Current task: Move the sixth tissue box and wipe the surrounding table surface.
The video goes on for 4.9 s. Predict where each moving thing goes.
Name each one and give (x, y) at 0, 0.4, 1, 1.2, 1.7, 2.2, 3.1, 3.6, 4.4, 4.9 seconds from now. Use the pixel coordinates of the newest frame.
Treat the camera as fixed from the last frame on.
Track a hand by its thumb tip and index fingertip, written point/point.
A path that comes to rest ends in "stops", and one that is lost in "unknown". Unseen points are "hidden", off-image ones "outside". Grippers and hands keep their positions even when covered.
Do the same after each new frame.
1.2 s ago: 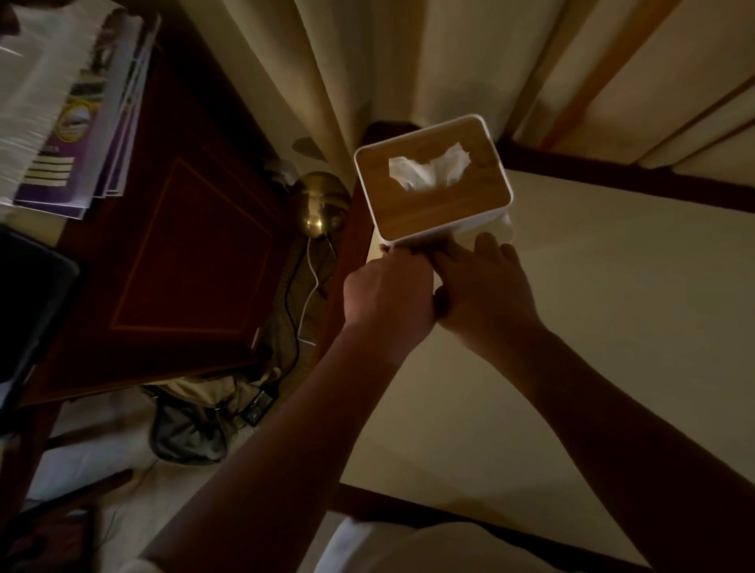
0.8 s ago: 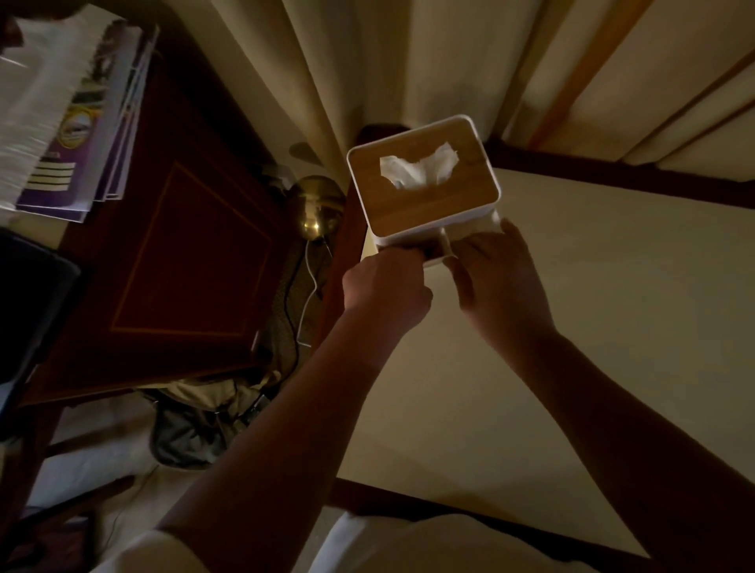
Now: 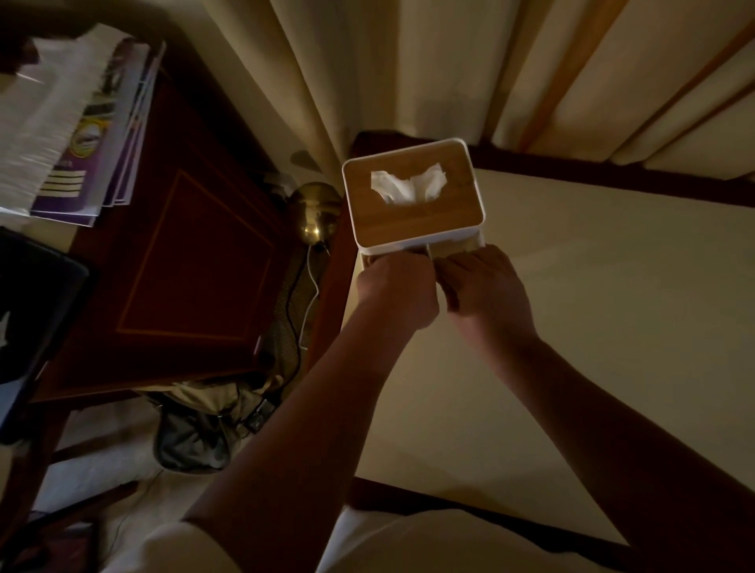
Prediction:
white tissue box with wooden lid: (415, 206) (416, 208) (405, 212) (406, 211) (406, 211) (406, 211) (404, 210) (405, 211) (409, 220) (409, 220)
small brown cloth: (395, 255) (413, 266) (377, 262) (372, 258) hidden hidden hidden (389, 264) (391, 282) (479, 357)
left hand: (418, 289)/(420, 270) (395, 284)/(412, 263) (406, 299)/(412, 272) (401, 286)/(427, 264) (401, 306)/(412, 282) (396, 293)/(421, 270) (410, 294)/(430, 276) (410, 294)/(412, 266) (381, 290)/(374, 270) (470, 332)/(452, 320)
right hand: (453, 273)/(439, 279) (443, 282)/(441, 282) (398, 220)/(386, 182) (398, 220)/(385, 182) (398, 220)/(384, 181) (397, 218)/(386, 180) (396, 219)/(385, 182) (396, 218)/(385, 179) (400, 220)/(394, 165) (514, 342)/(495, 329)

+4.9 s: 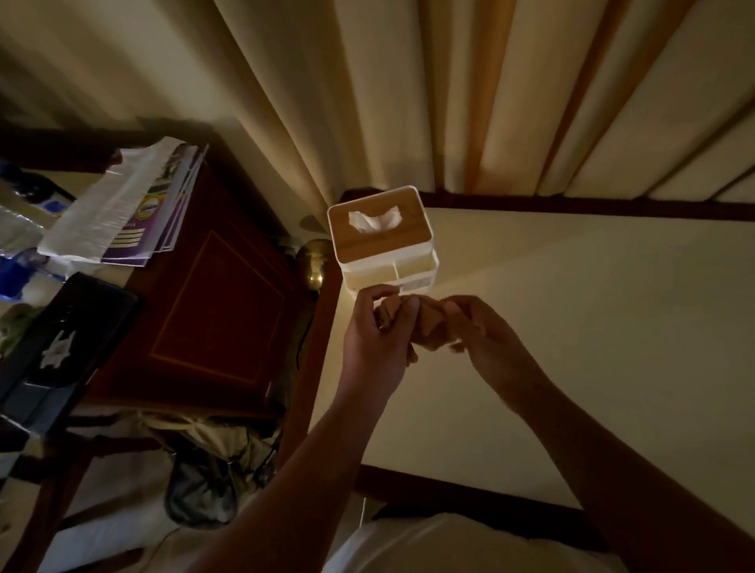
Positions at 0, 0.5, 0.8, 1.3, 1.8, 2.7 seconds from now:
small brown cloth: (422, 321) (606, 431) (751, 481) outside outside outside
left hand: (411, 300)/(400, 294) (603, 372)/(579, 383) (706, 474)/(697, 460) outside outside outside
right hand: (443, 304)/(437, 305) (631, 429)/(620, 418) outside outside outside outside

